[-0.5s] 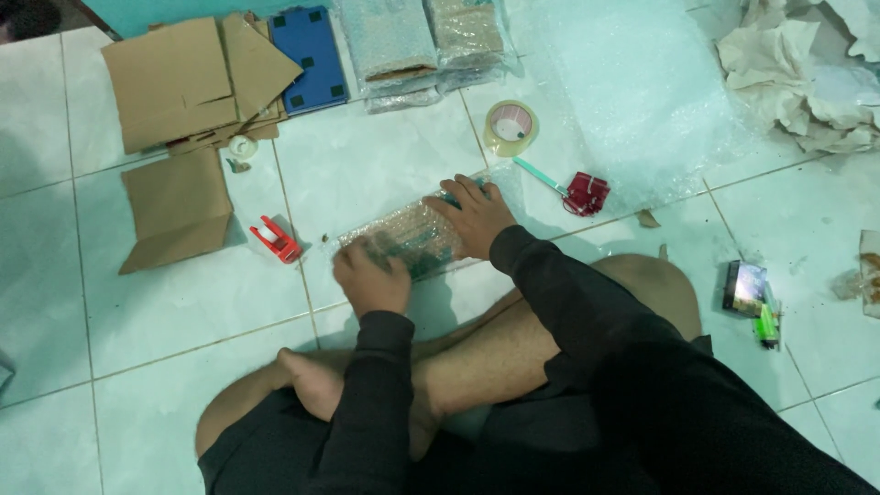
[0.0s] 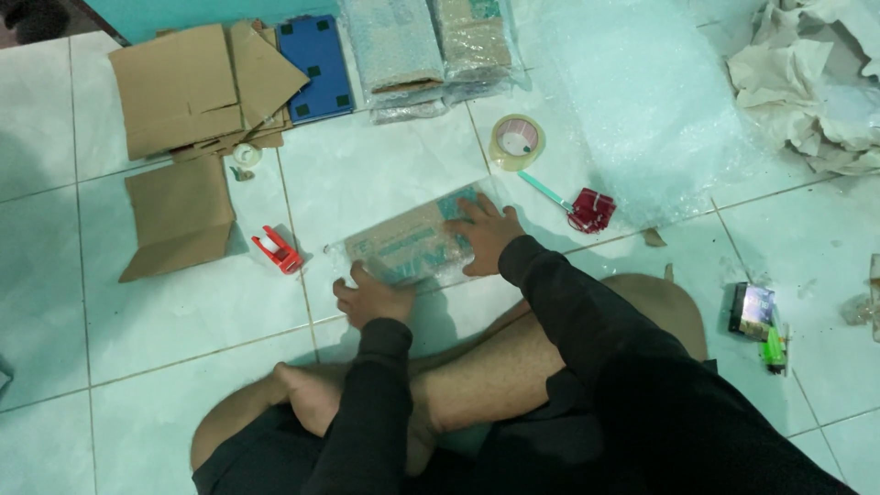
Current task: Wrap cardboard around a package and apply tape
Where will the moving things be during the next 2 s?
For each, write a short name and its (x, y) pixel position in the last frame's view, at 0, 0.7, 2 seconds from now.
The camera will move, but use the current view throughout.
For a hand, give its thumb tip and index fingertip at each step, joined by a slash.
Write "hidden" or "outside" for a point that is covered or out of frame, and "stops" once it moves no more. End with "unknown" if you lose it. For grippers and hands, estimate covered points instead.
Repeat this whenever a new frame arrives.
left hand: (413, 284)/(357, 266) (436, 288)/(431, 286) (441, 294)/(438, 293)
right hand: (464, 272)/(449, 226) (458, 254)/(448, 226) (449, 253)/(430, 240)

